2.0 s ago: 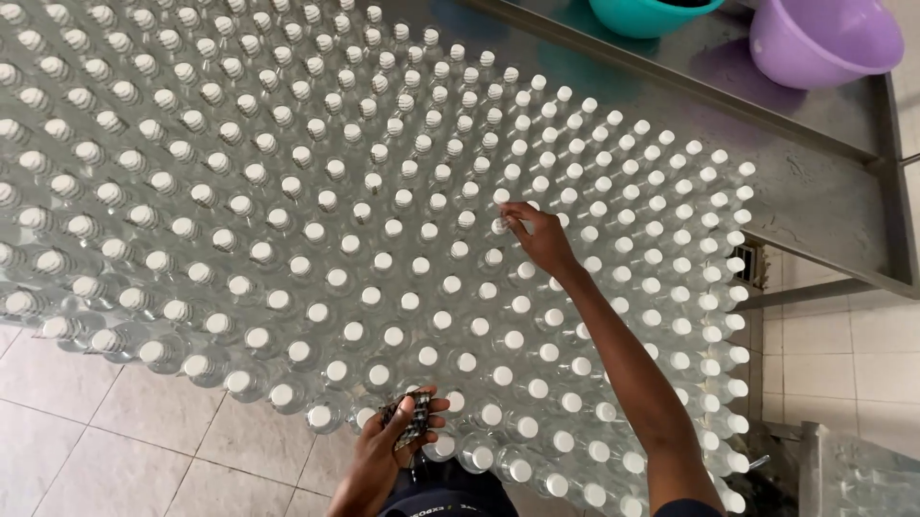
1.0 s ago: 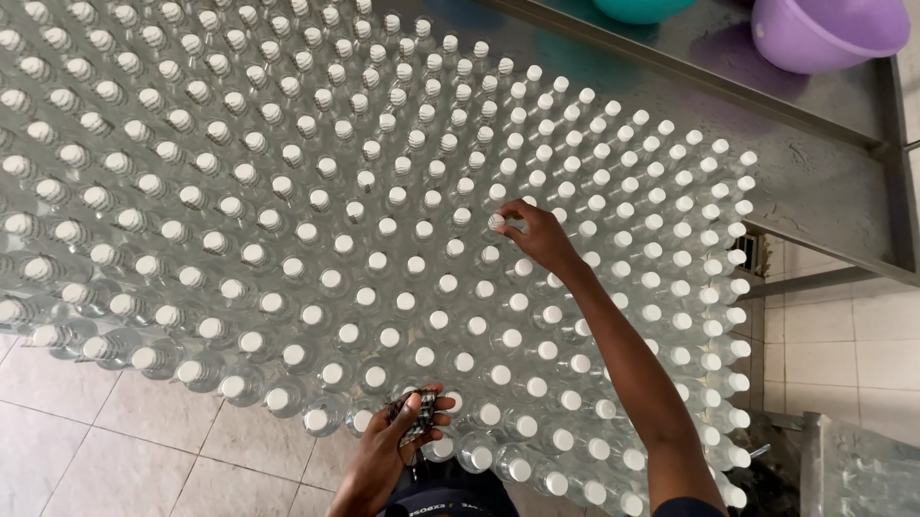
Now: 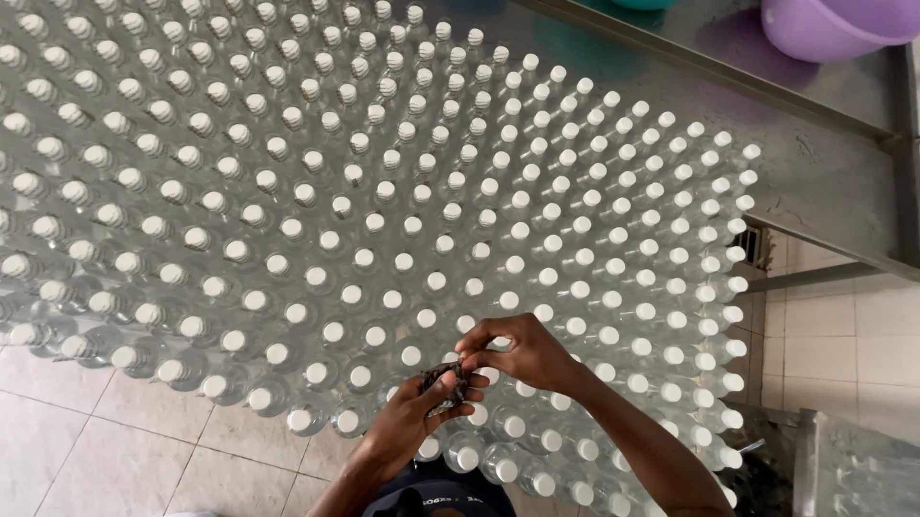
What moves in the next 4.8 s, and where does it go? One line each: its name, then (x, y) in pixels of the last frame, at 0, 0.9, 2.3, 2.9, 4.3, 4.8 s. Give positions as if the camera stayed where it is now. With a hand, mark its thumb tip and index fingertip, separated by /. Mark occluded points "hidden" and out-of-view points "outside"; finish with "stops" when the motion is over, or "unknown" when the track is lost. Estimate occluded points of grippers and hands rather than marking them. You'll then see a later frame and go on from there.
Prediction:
bunch of black-printed plastic cap seals: (446, 385) (425, 397) (307, 430) (347, 417) (405, 389) (393, 386)
clear printed plastic cap seal: (461, 365) (488, 183) (485, 186) hidden hidden hidden
clear printed plastic cap seal: hidden hidden hidden hidden (525, 137) (501, 154)
left hand: (452, 374)/(479, 375) (420, 381)/(442, 371) (298, 417)/(337, 400) (339, 402)/(383, 393) (405, 370)/(428, 370) (390, 365)/(417, 362)
right hand: (462, 363)/(460, 352) (494, 180)/(489, 174) (484, 198)/(475, 182) (367, 413)/(361, 373) (526, 136)/(524, 126) (500, 162)/(504, 157)

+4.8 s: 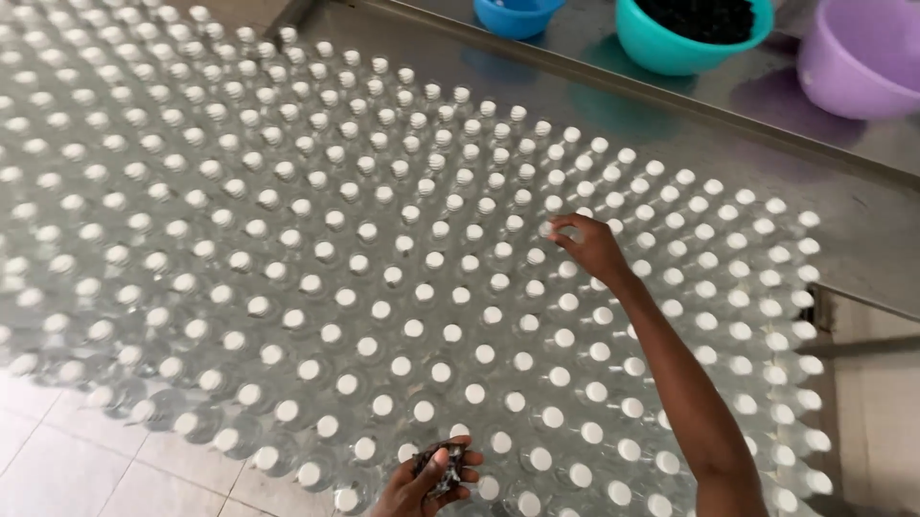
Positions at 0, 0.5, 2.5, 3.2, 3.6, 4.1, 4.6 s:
bunch of black-printed plastic cap seals: (440, 468) (442, 481) hidden outside outside outside outside
right hand: (548, 236)/(552, 231) (549, 242)/(545, 213) (560, 191)/(547, 184) (553, 211)/(541, 191) (553, 213)/(542, 201) (509, 428)/(497, 403) outside

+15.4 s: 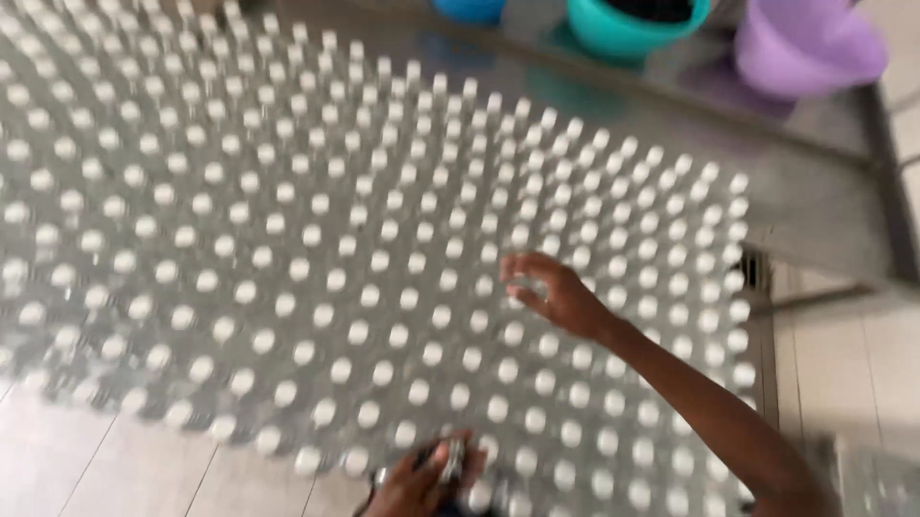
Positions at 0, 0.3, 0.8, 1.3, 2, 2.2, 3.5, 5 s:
bunch of black-printed plastic cap seals: (448, 461) (447, 515) outside outside outside outside outside outside
clear printed plastic cap seal: hidden hidden outside (481, 508) (483, 503) (485, 505) outside outside
left hand: (444, 454)/(464, 441) (455, 515)/outside outside outside outside outside outside outside
right hand: (510, 292)/(501, 277) outside/(459, 491) outside (489, 514)/(481, 494) outside/(473, 490) outside/(473, 491) outside outside

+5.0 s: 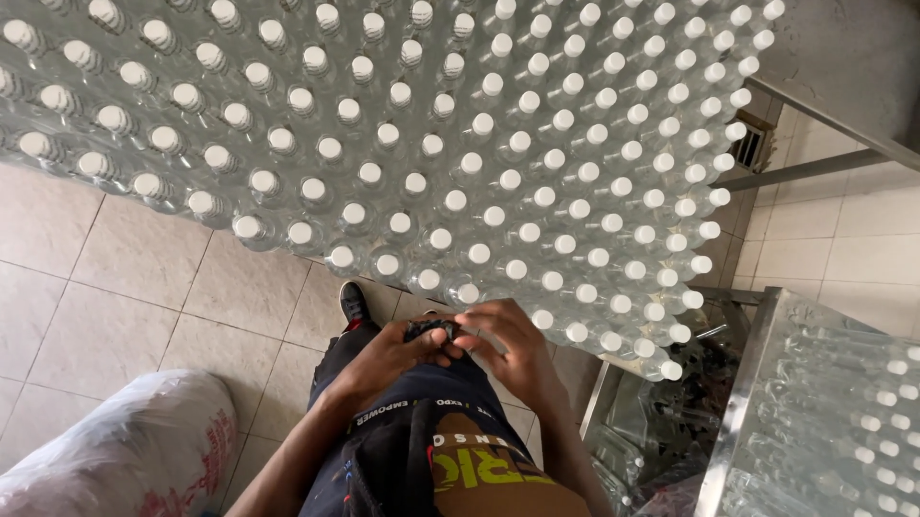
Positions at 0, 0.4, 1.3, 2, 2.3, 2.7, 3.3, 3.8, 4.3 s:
bunch of black-printed plastic cap seals: (430, 332) (432, 337) (401, 313) (418, 322) (435, 341) (425, 362) (392, 361) (373, 329) (359, 315)
clear printed plastic cap seal: hidden (465, 333) (478, 252) (476, 254) (476, 254) (476, 254) (476, 254) (476, 254) hidden
clear printed plastic cap seal: hidden hidden hidden hidden hidden (453, 356) (467, 348) (478, 307) (439, 233)
left hand: (441, 332)/(458, 324) (448, 339)/(465, 329) (405, 310)/(426, 293) (430, 317)/(449, 309) (452, 342)/(469, 330) (437, 359)/(456, 344) (407, 363)/(432, 351) (388, 328)/(415, 317) (373, 313)/(399, 299)
right hand: (457, 340)/(457, 315) (466, 329)/(471, 317) (479, 267)/(484, 259) (454, 325)/(461, 307) (456, 346)/(461, 336) (453, 355)/(454, 341) (480, 349)/(485, 341) (490, 311)/(493, 302) (445, 237)/(439, 219)

